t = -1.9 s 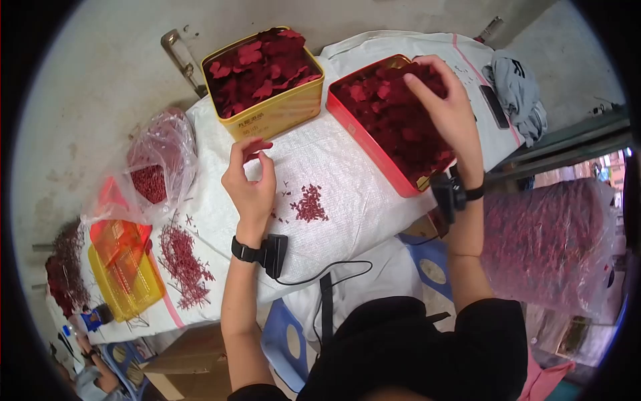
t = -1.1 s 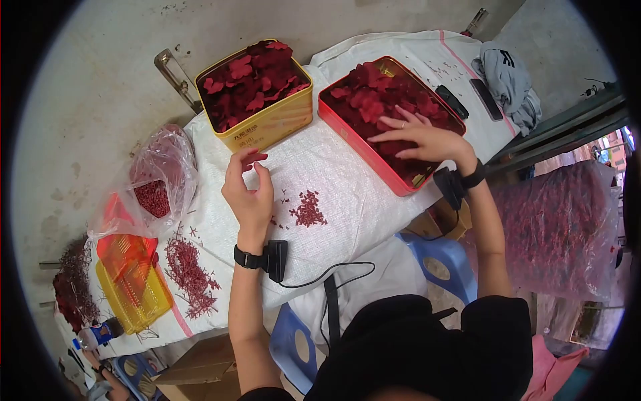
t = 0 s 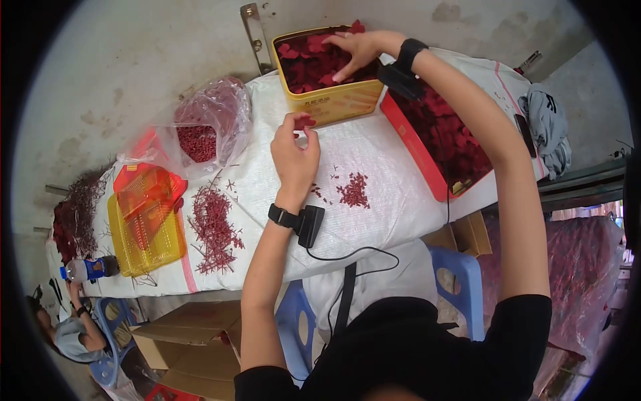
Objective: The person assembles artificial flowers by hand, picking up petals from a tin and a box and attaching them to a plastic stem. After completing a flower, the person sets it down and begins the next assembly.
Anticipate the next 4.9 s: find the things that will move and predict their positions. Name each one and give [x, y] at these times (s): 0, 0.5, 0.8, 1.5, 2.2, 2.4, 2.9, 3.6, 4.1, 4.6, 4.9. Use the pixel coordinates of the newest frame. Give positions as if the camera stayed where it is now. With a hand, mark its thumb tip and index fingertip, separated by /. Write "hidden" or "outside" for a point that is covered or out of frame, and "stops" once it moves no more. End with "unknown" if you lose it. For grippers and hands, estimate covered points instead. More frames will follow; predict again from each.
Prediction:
bunch of dark red fabric petals: hidden hidden [329, 67] [340, 29] [331, 151] [327, 151] [315, 145] [314, 138] [309, 137] [305, 141] [304, 138]
small red fabric petal: [303, 122] [307, 123] [308, 123] [319, 126] hidden hidden hidden hidden hidden hidden hidden
left hand: [309, 128]/[307, 116] [312, 129]/[310, 118] [311, 130]/[310, 118] [317, 126]/[320, 121] [292, 114]/[328, 109] [300, 119]/[338, 120] [316, 140]/[330, 128] [325, 137]/[328, 140] [328, 130]/[324, 126] [321, 127]/[323, 127] [325, 124]/[322, 121]
right hand: [338, 82]/[325, 41] [337, 91]/[318, 56] [337, 79]/[324, 71] [348, 17]/[335, 11] [342, 139]/[321, 131] [338, 136]/[321, 133] [346, 137]/[337, 138] [330, 131]/[325, 117] [337, 127]/[336, 107] [353, 125]/[348, 124] [348, 142]/[339, 139]

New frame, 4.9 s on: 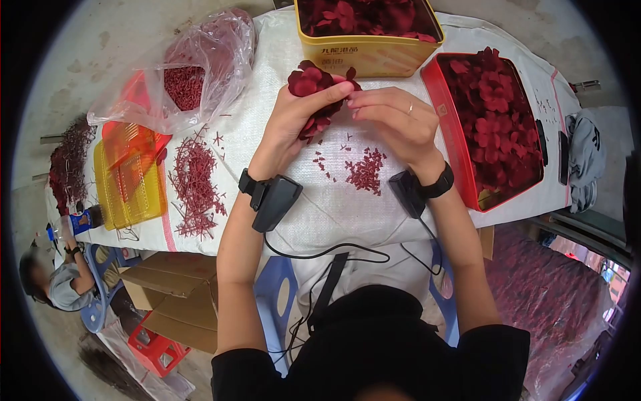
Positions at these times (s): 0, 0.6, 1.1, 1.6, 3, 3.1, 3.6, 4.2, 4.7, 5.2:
bunch of dark red fabric petals: [312, 97] [304, 95] [305, 94] [310, 90] [318, 95] [318, 95] [326, 101] [323, 95] [334, 99] [327, 103]
dark red fabric flower: [348, 83] [337, 89] [341, 87] [347, 82] [360, 96] [360, 96] [367, 95] [366, 94] [378, 97] [371, 87]
left hand: [346, 83]/[342, 77] [326, 82]/[323, 75] [327, 82]/[326, 73] [341, 82]/[336, 75] [350, 91]/[350, 84] [351, 91]/[351, 83] [353, 101]/[356, 87] [358, 99]/[351, 90] [354, 112]/[351, 100] [351, 102]/[348, 95]
right hand: [372, 114]/[360, 109] [357, 153]/[354, 143] [350, 138]/[349, 132] [376, 86]/[374, 78] [367, 93]/[363, 83] [368, 92]/[365, 83] [369, 91]/[365, 83] [372, 80]/[365, 77] [368, 82]/[375, 71] [382, 73]/[379, 67]

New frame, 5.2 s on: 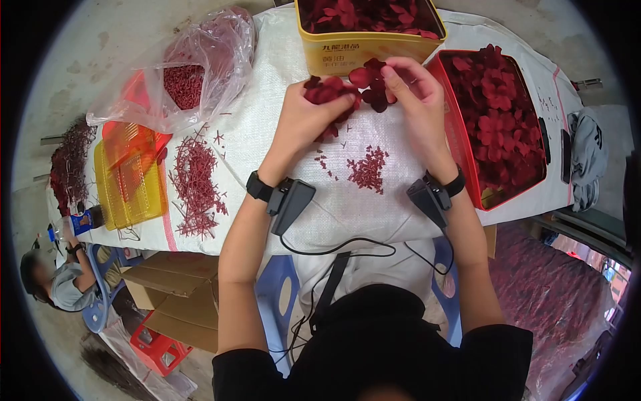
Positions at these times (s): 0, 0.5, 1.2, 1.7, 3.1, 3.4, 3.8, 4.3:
bunch of dark red fabric petals: [329, 101] [318, 101] [315, 93] [315, 92] [302, 88] [300, 89] [297, 84] [310, 88]
dark red fabric flower: hidden hidden hidden hidden [345, 71] [342, 72] [339, 73] [356, 82]
left hand: [353, 100]/[350, 93] [350, 85]/[350, 78] [351, 92]/[344, 78] [350, 93]/[343, 79] [334, 78]/[326, 66] [332, 77]/[325, 68] [329, 77]/[322, 69] [343, 84]/[335, 72]
right hand: [384, 71]/[381, 64] [379, 78]/[374, 71] [367, 88]/[372, 57] [368, 89]/[378, 56] [335, 146]/[333, 139] [334, 149]/[332, 142] [339, 129]/[333, 123] [365, 89]/[362, 79]

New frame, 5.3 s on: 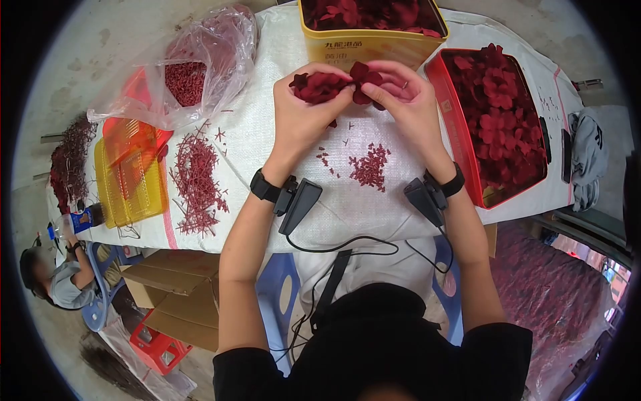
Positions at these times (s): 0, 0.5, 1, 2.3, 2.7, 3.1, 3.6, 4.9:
bunch of dark red fabric petals: [319, 89] [321, 91] [319, 89] [318, 99] [304, 93] [305, 93] [309, 91] [321, 97]
dark red fabric flower: hidden hidden hidden [359, 82] [342, 73] [343, 74] [348, 77] [364, 82]
left hand: [352, 89]/[347, 78] [356, 91]/[350, 81] [350, 85]/[344, 72] [352, 83]/[347, 78] [325, 69]/[325, 69] [330, 76]/[321, 75] [340, 79]/[335, 75] [349, 91]/[347, 86]
right hand: [366, 89]/[366, 68] [371, 88]/[370, 79] [374, 83]/[381, 66] [382, 78]/[378, 68] [360, 98]/[356, 87] [335, 151]/[328, 145] [362, 98]/[364, 87] [366, 91]/[375, 84]

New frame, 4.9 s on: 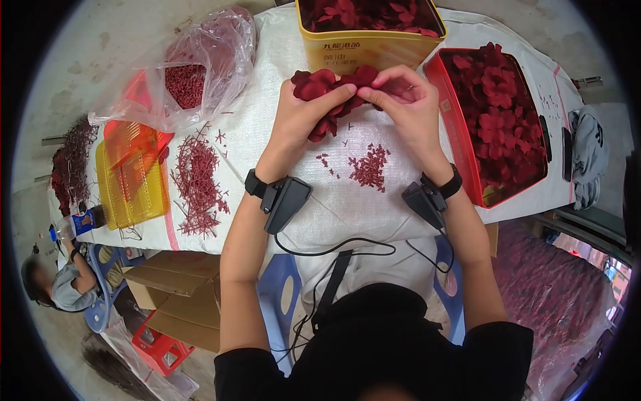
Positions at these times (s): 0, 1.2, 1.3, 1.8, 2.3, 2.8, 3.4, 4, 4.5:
bunch of dark red fabric petals: [319, 98] [326, 99] [325, 99] [323, 98] [328, 98] [327, 96] [331, 99] [287, 84] [292, 87]
dark red fabric flower: hidden hidden hidden hidden hidden hidden [365, 76] [315, 55] [322, 61]
left hand: [347, 91]/[345, 86] [355, 87]/[352, 89] [358, 90]/[352, 91] [356, 87]/[350, 89] [361, 90]/[356, 89] [356, 90]/[352, 86] [356, 98]/[352, 95] [303, 60]/[300, 64] [320, 67]/[311, 75]
right hand: [364, 92]/[373, 85] [368, 90]/[388, 81] [368, 91]/[390, 83] [373, 88]/[394, 93] [373, 89]/[403, 95] [375, 82]/[387, 70] [384, 73]/[385, 68] [348, 119]/[345, 107] [331, 152]/[328, 143]

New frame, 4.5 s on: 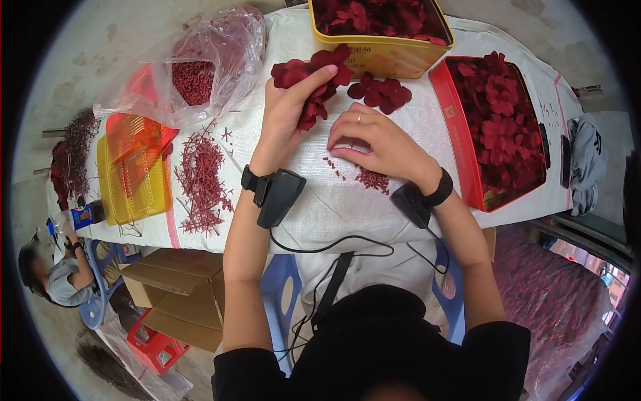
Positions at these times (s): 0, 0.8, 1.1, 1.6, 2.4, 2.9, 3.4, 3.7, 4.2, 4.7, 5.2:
bunch of dark red fabric petals: [303, 88] [323, 98] [322, 97] [327, 99] [328, 99] [333, 101] [334, 102] [336, 103] [332, 100] [335, 98] [344, 100]
dark red fabric flower: [335, 64] [362, 88] [362, 86] [364, 89] [366, 89] [369, 91] [374, 91] [378, 92] [376, 89] [381, 93] [392, 93]
left hand: [333, 69]/[323, 77] [357, 91]/[356, 85] [356, 91]/[354, 86] [359, 93]/[357, 90] [360, 92]/[357, 87] [364, 95]/[360, 88] [366, 96]/[364, 92] [364, 95]/[363, 93] [360, 88]/[357, 88] [363, 94]/[362, 87] [365, 109]/[363, 102]
right hand: [339, 153]/[336, 145] [379, 91]/[381, 81] [379, 95]/[376, 84] [376, 96]/[373, 85] [375, 94]/[373, 84] [373, 98]/[377, 87] [374, 98]/[388, 74] [376, 96]/[396, 83] [375, 92]/[390, 75] [390, 84]/[401, 71] [381, 85]/[382, 77]

